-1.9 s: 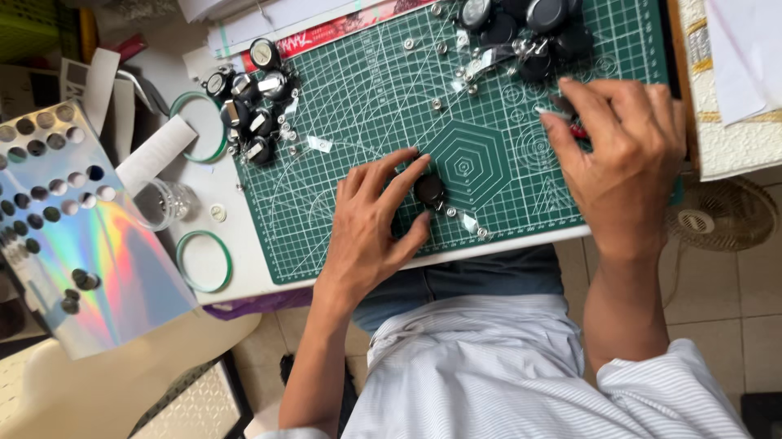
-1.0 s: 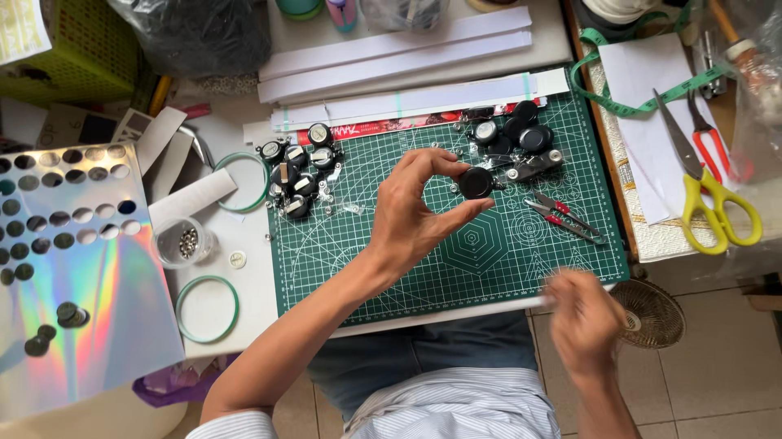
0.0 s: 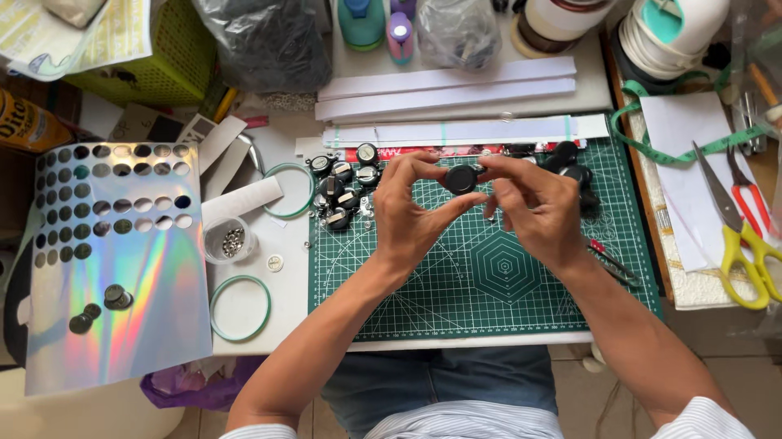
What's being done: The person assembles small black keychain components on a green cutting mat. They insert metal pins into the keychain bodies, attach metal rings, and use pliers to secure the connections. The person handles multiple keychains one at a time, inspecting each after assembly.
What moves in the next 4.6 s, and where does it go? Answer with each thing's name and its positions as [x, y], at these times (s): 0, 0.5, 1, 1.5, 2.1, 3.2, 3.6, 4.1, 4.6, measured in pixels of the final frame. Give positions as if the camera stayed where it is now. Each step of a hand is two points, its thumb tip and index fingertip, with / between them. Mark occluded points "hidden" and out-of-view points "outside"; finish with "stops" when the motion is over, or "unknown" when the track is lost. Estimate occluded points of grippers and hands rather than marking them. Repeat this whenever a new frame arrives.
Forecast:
black round badge reel: [461, 179] [483, 188] [492, 185] [498, 189] [500, 192] [501, 195] [500, 195] [500, 190] [487, 175]
left hand: [477, 199]/[442, 174] [483, 205]/[474, 169] [475, 186]/[486, 175] [482, 193]/[490, 183] [484, 197]/[491, 189] [485, 198]/[493, 189] [485, 200]/[493, 189] [482, 192]/[493, 185] [471, 177]/[478, 173]
right hand: [497, 182]/[485, 158] [504, 181]/[497, 172] [514, 173]/[498, 156] [513, 187]/[501, 161] [512, 188]/[503, 171] [512, 190]/[504, 177] [511, 190]/[502, 179] [525, 167]/[499, 169] [523, 156]/[505, 157]

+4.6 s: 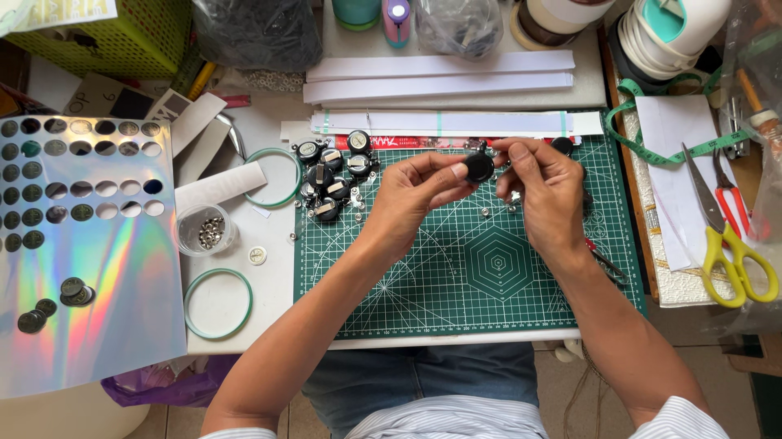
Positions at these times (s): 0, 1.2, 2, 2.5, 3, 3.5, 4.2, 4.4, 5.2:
black round badge reel: [478, 168] [478, 172] [487, 177] [489, 177] [491, 178] [493, 179] [489, 176] [487, 173] [466, 177]
left hand: [461, 170]/[468, 166] [454, 167]/[464, 159] [462, 178]/[470, 171] [464, 181]/[470, 173] [466, 184]/[472, 176] [468, 185]/[476, 178] [461, 176]/[469, 170] [457, 172]/[468, 166] [455, 167]/[463, 162]
right hand: [514, 151]/[495, 151] [482, 179]/[475, 157] [482, 188]/[473, 169] [484, 188]/[474, 171] [485, 186]/[475, 172] [486, 182]/[478, 174] [531, 138]/[506, 137] [518, 144]/[504, 146] [459, 199]/[464, 163]

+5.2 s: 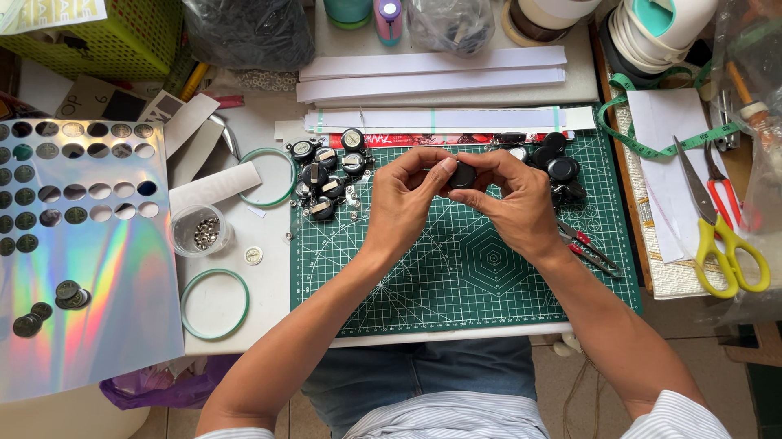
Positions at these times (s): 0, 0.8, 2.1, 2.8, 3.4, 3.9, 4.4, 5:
left hand: [450, 164]/[458, 159] [448, 165]/[457, 148] [427, 147]/[422, 131] [454, 171]/[460, 159] [458, 172]/[463, 175] [453, 161]/[452, 181] [408, 139]/[434, 161] [461, 168]/[460, 169]
right hand: [454, 196]/[459, 160] [457, 192]/[462, 156] [461, 184]/[476, 154] [454, 193]/[480, 166] [447, 197]/[475, 174] [445, 196]/[465, 173] [455, 189]/[481, 162] [449, 190]/[469, 169]

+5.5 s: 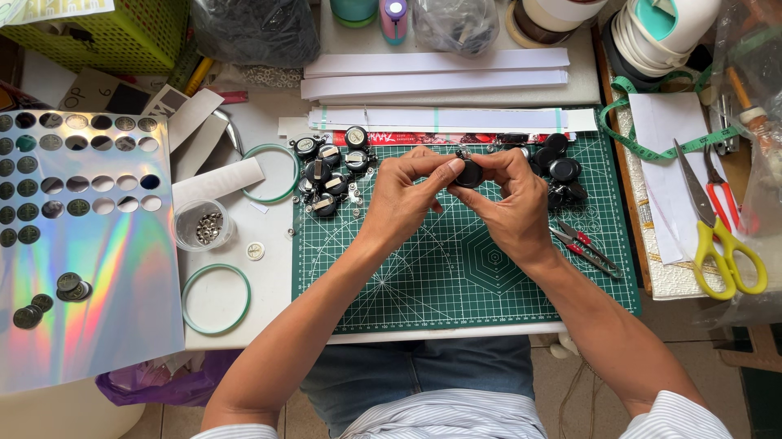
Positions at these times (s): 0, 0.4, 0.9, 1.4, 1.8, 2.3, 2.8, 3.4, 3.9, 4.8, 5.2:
left hand: [458, 164]/[465, 163] [448, 155]/[463, 146] [435, 143]/[453, 161] [456, 166]/[461, 157] [454, 166]/[460, 158] [455, 169]/[456, 166] [457, 171]/[456, 173] [458, 169]/[459, 171] [456, 167]/[459, 165] [456, 170]/[461, 170] [455, 170]/[460, 172]
right hand: [455, 189]/[474, 165] [462, 180]/[484, 155] [462, 180]/[484, 154] [463, 177]/[479, 151] [465, 176]/[468, 152] [469, 173]/[465, 156] [472, 167]/[464, 161] [494, 152]/[466, 160] [486, 159]/[470, 159] [473, 168]/[470, 164] [469, 174]/[470, 166]

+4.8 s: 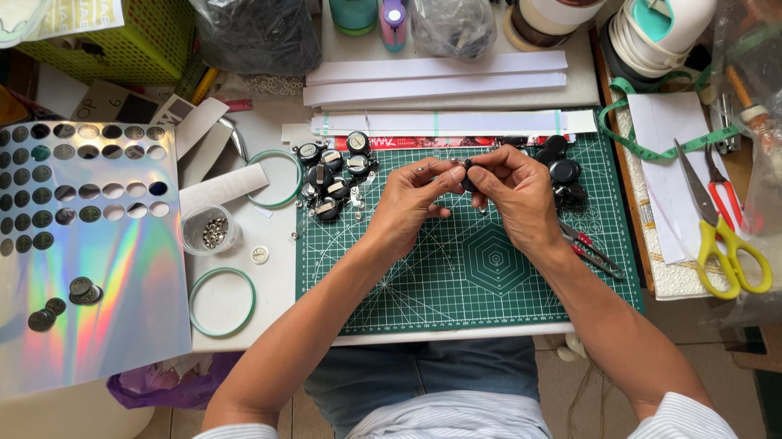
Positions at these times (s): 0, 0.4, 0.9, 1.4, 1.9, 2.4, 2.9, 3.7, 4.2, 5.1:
black round badge reel: [469, 176] [469, 174] [469, 172] [462, 170] [461, 174] [467, 166] [466, 163] [460, 172] [455, 175] [450, 172]
left hand: [458, 173]/[463, 173] [457, 173]/[462, 175] [452, 168]/[455, 170] [447, 161]/[453, 165] [450, 168]/[451, 170] [437, 158]/[450, 160] [406, 134]/[424, 163] [452, 171]/[447, 158] [446, 165]/[447, 168] [335, 121]/[364, 176]
right hand: [475, 171]/[471, 167] [471, 176]/[472, 169] [457, 193]/[465, 161] [457, 186]/[459, 156] [451, 189]/[457, 163] [458, 180]/[465, 152] [454, 179]/[464, 150] [449, 188]/[467, 164] [446, 192]/[461, 168] [434, 189]/[453, 163]

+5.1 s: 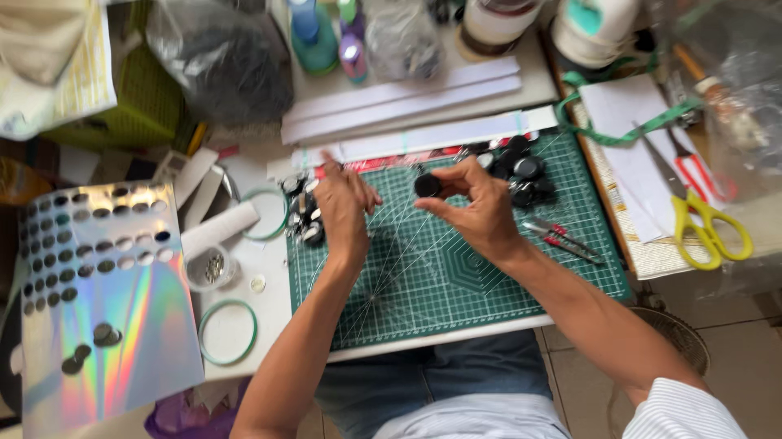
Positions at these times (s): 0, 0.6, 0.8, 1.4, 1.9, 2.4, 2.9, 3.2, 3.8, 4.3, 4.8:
black round badge reel: [428, 185] [398, 195] [391, 203] [384, 234] [413, 242] [482, 192] [506, 169] stops
black badge reel with silver back: [335, 170] [335, 170] [335, 170] [335, 170] [335, 170] [335, 170] [335, 170] [335, 170] [335, 170] [337, 167] [378, 212]
left hand: [320, 155]/[356, 200] [306, 203]/[318, 209] [342, 236]/[351, 232] [371, 237]/[370, 225] [413, 247]/[408, 233] [477, 203]/[471, 187] [525, 195]/[516, 164] [361, 203]/[366, 213] [351, 165]/[334, 156] [352, 164]/[338, 149] [390, 203]/[386, 184]
right hand: [420, 203]/[435, 177] [363, 199]/[364, 184] [354, 202]/[362, 197] [376, 246]/[366, 202] [491, 371]/[484, 342] [513, 333]/[528, 290] [535, 337]/[541, 296] [531, 338]/[537, 299] [522, 330]/[532, 294] [517, 332]/[526, 293] [502, 332]/[522, 291]

